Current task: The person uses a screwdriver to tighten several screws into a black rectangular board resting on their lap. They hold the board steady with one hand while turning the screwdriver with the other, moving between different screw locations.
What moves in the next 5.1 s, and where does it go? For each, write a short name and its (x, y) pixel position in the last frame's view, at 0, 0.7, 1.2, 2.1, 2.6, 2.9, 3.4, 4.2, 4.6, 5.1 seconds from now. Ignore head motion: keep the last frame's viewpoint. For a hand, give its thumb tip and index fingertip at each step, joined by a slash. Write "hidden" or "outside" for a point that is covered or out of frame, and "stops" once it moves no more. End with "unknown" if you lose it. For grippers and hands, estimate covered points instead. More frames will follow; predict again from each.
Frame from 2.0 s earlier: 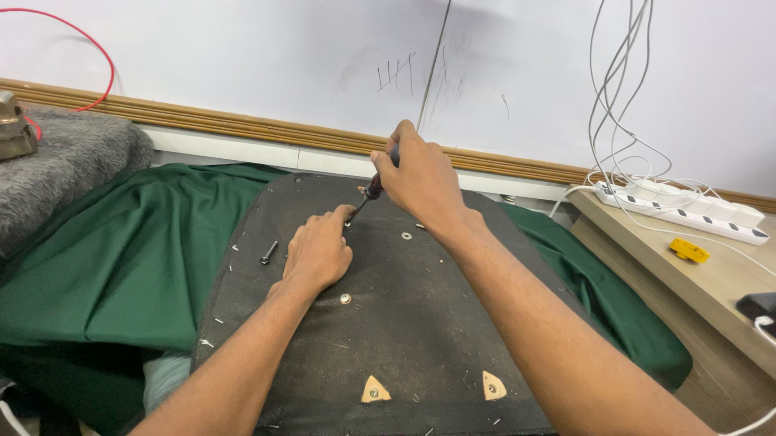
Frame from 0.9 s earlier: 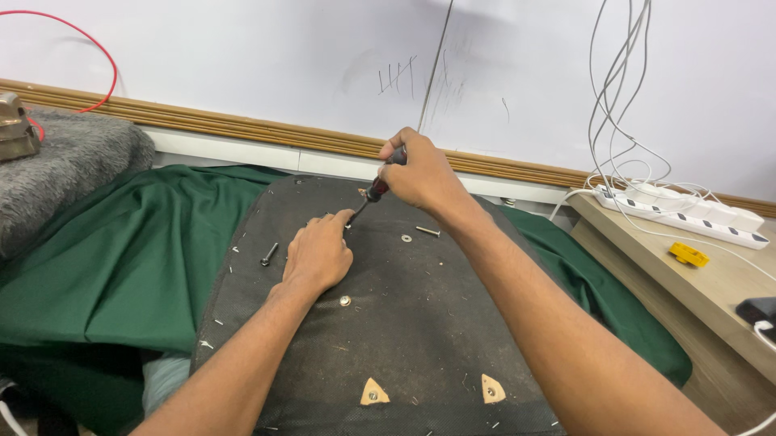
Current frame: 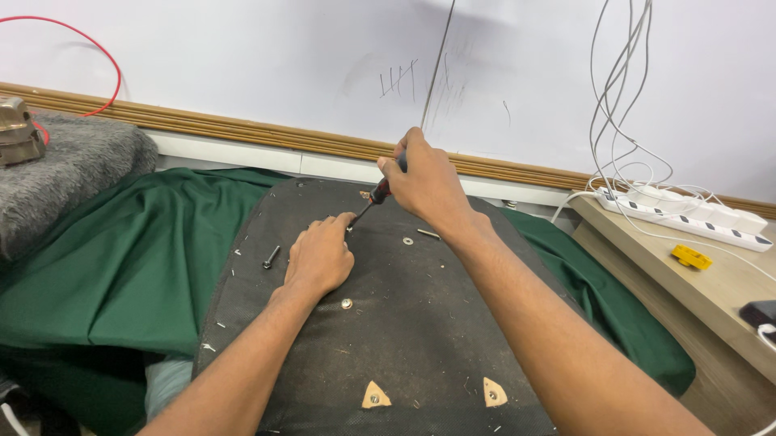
right hand: (384, 168)/(401, 160) (393, 175)/(391, 156) (391, 179)/(390, 157) (379, 176)/(390, 158) (383, 166)/(395, 156) (385, 163)/(400, 160) (380, 162)/(396, 154) (376, 154)/(395, 148) (385, 163)/(391, 139) (369, 159)/(392, 152)

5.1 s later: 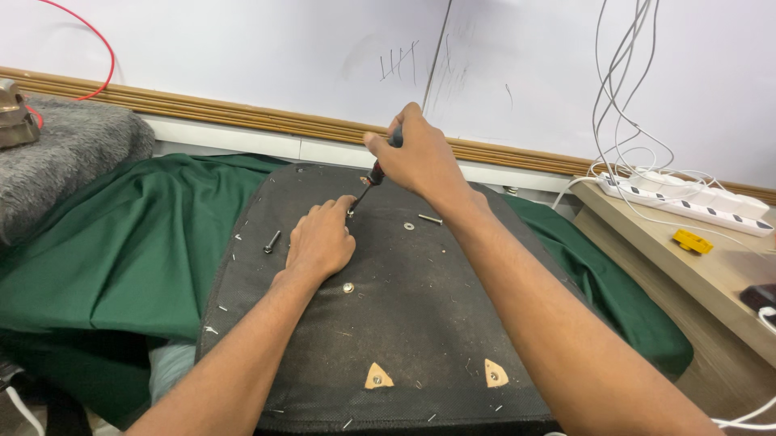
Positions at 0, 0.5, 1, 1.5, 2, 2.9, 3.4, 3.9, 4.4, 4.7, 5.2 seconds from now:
right hand: (372, 142)/(395, 136) (385, 135)/(411, 135) (389, 148)/(416, 146) (392, 144)/(407, 143) (386, 147)/(409, 141) (372, 136)/(400, 134) (379, 146)/(404, 133) (375, 145)/(399, 137) (386, 133)/(410, 133) (377, 147)/(387, 125) (389, 150)/(387, 131)

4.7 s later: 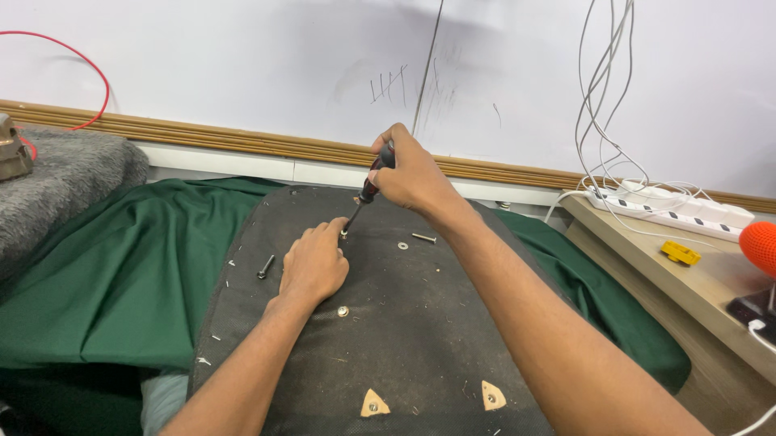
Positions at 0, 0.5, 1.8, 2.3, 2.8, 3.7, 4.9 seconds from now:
right hand: (367, 171)/(377, 149) (379, 173)/(377, 155) (375, 171)/(389, 156) (378, 174)/(386, 150) (370, 165)/(388, 148) (374, 165)/(397, 161) (375, 174)/(388, 158)

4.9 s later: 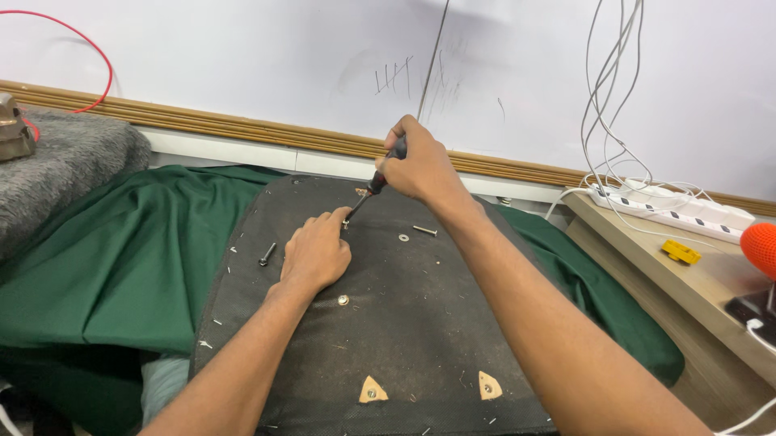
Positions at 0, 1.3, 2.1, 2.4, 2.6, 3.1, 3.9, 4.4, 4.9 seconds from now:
right hand: (379, 163)/(392, 147) (375, 156)/(382, 139) (377, 150)/(398, 147) (385, 157)/(391, 137) (376, 152)/(404, 143) (378, 152)/(408, 144) (382, 149)/(411, 148) (377, 155)/(397, 153) (376, 150)/(399, 148)

